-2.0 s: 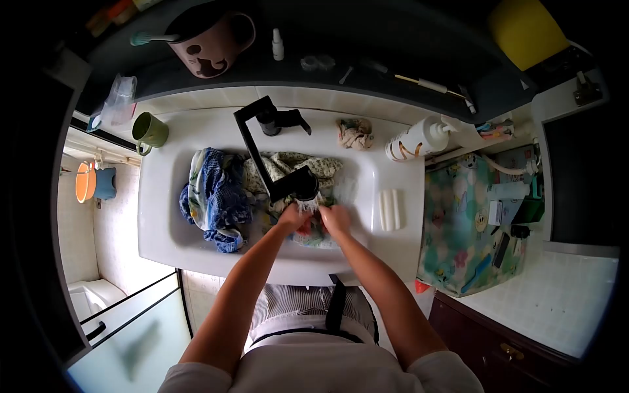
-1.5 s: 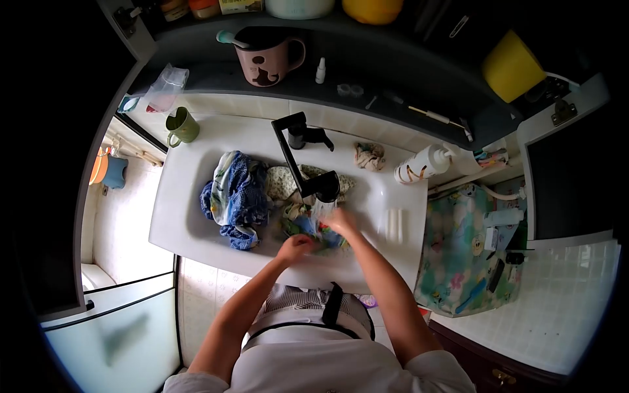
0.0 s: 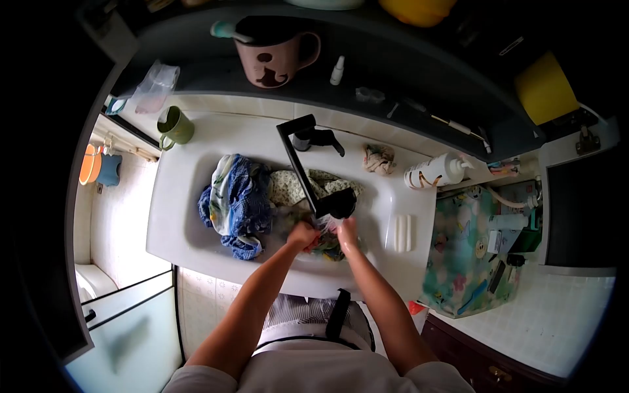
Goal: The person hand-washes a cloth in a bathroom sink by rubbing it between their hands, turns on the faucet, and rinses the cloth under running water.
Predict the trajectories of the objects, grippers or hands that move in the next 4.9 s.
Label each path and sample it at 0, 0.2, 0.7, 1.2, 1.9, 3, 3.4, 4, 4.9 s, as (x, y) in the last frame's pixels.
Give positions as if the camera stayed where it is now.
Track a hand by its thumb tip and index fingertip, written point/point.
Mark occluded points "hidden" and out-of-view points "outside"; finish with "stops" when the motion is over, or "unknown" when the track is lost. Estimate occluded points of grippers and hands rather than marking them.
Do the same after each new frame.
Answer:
green and yellow multicolored cloth: (324, 243) (324, 241) (314, 242) (334, 256) (320, 246) (323, 241) (325, 242) (320, 237) (319, 245)
left hand: (318, 230)/(316, 241) (314, 245)/(310, 251) (301, 252)/(298, 251) (316, 248)/(328, 226) (312, 268)/(302, 271) (317, 224)/(319, 235) (311, 219)/(293, 216) (332, 262)/(319, 260) (315, 210)/(312, 223)
right hand: (335, 212)/(334, 216) (328, 217)/(344, 205) (332, 233)/(333, 235) (349, 280)/(355, 281) (311, 259)/(319, 259) (332, 219)/(325, 230) (347, 236)/(340, 240) (327, 234)/(325, 241) (337, 217)/(330, 223)

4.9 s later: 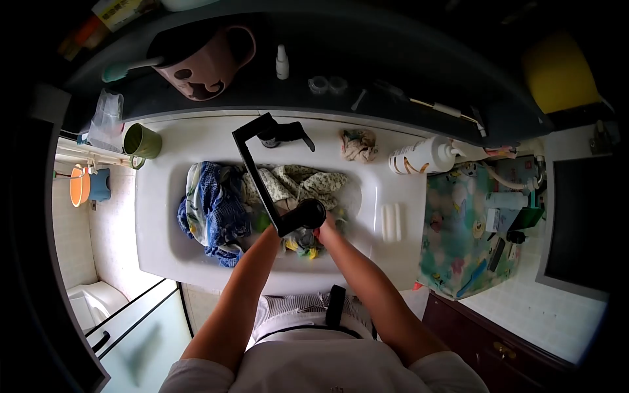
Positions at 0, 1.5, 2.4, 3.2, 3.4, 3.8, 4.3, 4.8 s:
green and yellow multicolored cloth: (305, 241) (306, 232) (308, 237) (291, 239) (292, 241) (304, 234) stops
left hand: (298, 204)/(296, 218) (312, 256)/(312, 257) (309, 226)/(294, 217) (309, 275)/(300, 275) (305, 275)/(296, 275) (301, 272)/(288, 269) (302, 230)/(305, 243) (296, 204)/(304, 221)
right hand: (320, 210)/(314, 217) (312, 238)/(313, 249) (329, 228)/(320, 232) (298, 222)/(317, 218) (302, 227)/(313, 229) (303, 262)/(311, 266) (309, 238)/(311, 248) (320, 212)/(318, 216)

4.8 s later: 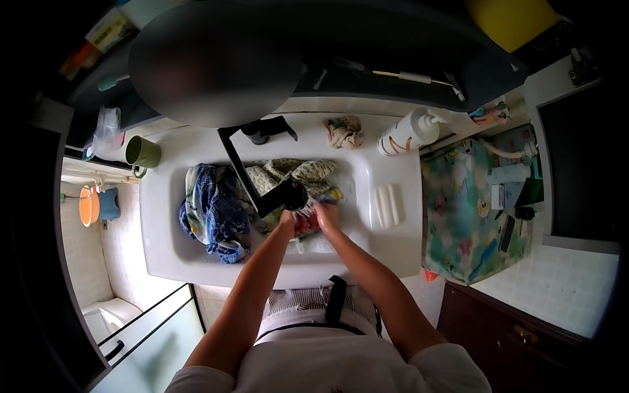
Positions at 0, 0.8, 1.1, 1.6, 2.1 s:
green and yellow multicolored cloth: (305, 224) (282, 223) (285, 233) (291, 226) (292, 228)
left hand: (293, 199)/(302, 215) (289, 233)/(300, 241) (257, 242)/(260, 252) (285, 222)/(285, 237) (288, 191)/(291, 220)
right hand: (314, 202)/(313, 207) (287, 239)/(299, 238) (275, 259)/(280, 258) (295, 235)/(301, 246) (282, 200)/(285, 212)

